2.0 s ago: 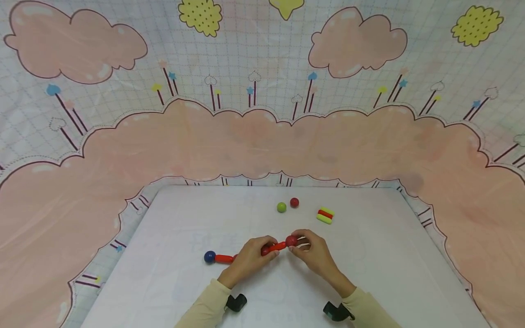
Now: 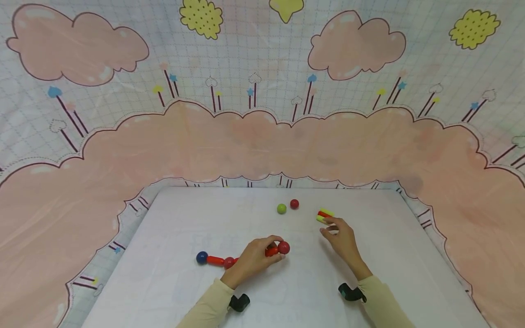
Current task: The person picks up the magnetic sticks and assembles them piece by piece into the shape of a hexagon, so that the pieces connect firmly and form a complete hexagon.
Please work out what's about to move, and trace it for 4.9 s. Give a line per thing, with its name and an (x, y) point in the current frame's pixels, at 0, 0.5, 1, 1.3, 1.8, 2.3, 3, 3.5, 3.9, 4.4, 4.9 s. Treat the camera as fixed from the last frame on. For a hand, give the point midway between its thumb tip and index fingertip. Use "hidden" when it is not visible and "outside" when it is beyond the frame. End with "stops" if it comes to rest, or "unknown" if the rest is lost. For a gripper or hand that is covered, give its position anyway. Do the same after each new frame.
yellow magnetic stick: (322, 220) (324, 220) (324, 219) (323, 221) (321, 224) (316, 224) (309, 232) (304, 238) (301, 241) (296, 242) (289, 244)
right hand: (316, 225) (321, 221) (320, 222) (320, 224) (318, 225) (315, 225) (308, 233) (303, 238) (299, 240) (293, 241) (287, 243)

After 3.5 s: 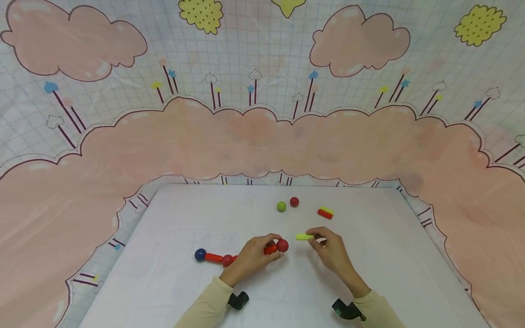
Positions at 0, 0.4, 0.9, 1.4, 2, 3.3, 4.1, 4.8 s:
red magnetic ball: (282, 245) (283, 245) (281, 245) (276, 248) (271, 250) stops
yellow magnetic stick: (304, 237) (301, 239) (296, 241) (289, 243) (284, 245) stops
right hand: (303, 237) (299, 239) (293, 239) (287, 242) (287, 230) (278, 206) (270, 207) (276, 213)

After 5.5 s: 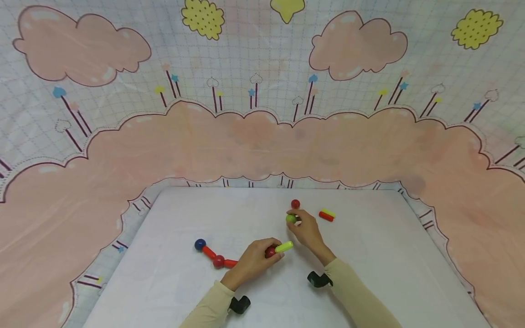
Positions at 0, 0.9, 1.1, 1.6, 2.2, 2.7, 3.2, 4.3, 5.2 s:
green magnetic ball: (290, 220) (298, 228) (297, 234) (296, 239) (294, 241) (291, 241) stops
right hand: (282, 218) (290, 228) (289, 232) (288, 238) (295, 231) (318, 216) (326, 211) stops

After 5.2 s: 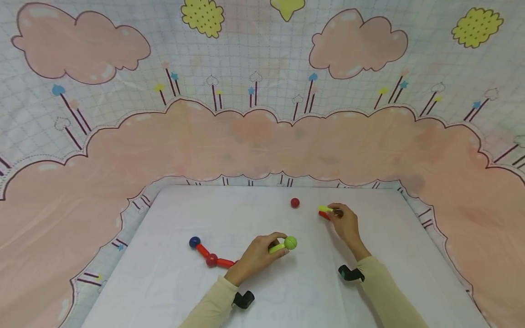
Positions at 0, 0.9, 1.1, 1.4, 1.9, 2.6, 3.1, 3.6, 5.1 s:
chain of red magnetic sticks and balls with a blue end ball: (212, 260) (212, 259) (212, 259) (213, 259) (214, 258) (239, 251) (239, 250) (242, 245) (235, 233)
red magnetic ball: hidden hidden hidden hidden (269, 246) (276, 243) (278, 242) (281, 238) (272, 233)
yellow magnetic stick: (277, 248) (278, 247) (278, 246) (278, 246) (281, 241) (289, 236) (290, 236) (294, 234) (285, 235)
green magnetic ball: (290, 242) (291, 241) (291, 241) (291, 240) (294, 237) (300, 232) (302, 231) (305, 231) (297, 236)
yellow magnetic stick: (326, 209) (311, 224) (308, 227) (304, 232) (307, 230) (311, 226) (313, 227) (316, 227) (310, 237)
left hand: (283, 245) (283, 244) (283, 244) (284, 243) (277, 239) (233, 232) (219, 249) (217, 242) (224, 237)
right hand: (323, 210) (309, 223) (307, 226) (302, 230) (302, 230) (308, 225) (309, 226) (313, 227) (306, 236)

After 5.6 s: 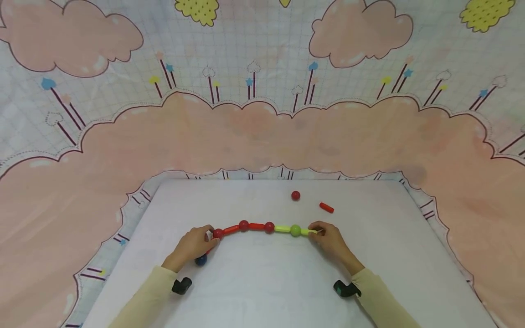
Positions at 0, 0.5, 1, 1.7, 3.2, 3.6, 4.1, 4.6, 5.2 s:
chain of red magnetic sticks and balls with a blue end ball: (231, 230) (230, 228) (231, 235) (224, 254) (245, 263) (253, 272) stops
red magnetic ball: (269, 228) (267, 224) (262, 223) (259, 223) (248, 226) hidden hidden hidden hidden
yellow magnetic stick: (282, 230) (280, 227) (276, 223) (271, 223) (260, 226) hidden hidden hidden hidden
green magnetic ball: (295, 231) (293, 228) (288, 223) (284, 222) (273, 225) (273, 223) (271, 217) stops
yellow magnetic stick: (308, 231) (305, 229) (300, 221) (296, 221) (286, 223) (284, 219) stops
left hand: (212, 236) (220, 236) (224, 247) (238, 229) (243, 226) (268, 215) (276, 218) stops
right hand: (304, 231) (301, 229) (296, 221) (291, 221) (282, 223) (282, 218) (282, 216) (291, 200) (288, 194)

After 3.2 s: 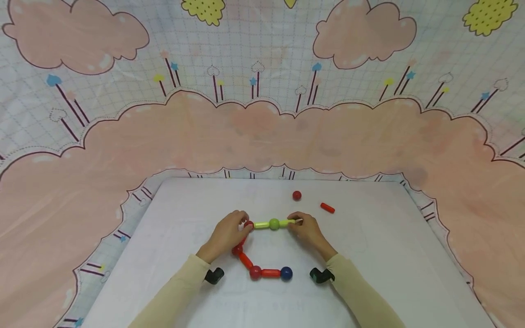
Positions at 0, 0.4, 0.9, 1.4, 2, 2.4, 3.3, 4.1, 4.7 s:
chain of red magnetic sticks and balls with a blue end ball: (246, 261) (255, 271) stops
red magnetic ball: (297, 196) (297, 196) (297, 196) (297, 196) (296, 196) (295, 200) (297, 202) (296, 212) (296, 213)
left hand: (245, 225) (269, 214) (278, 218) stops
right hand: (283, 222) (283, 217) (284, 216) (292, 200) (289, 194) (289, 199) (291, 201) (290, 210) (315, 204)

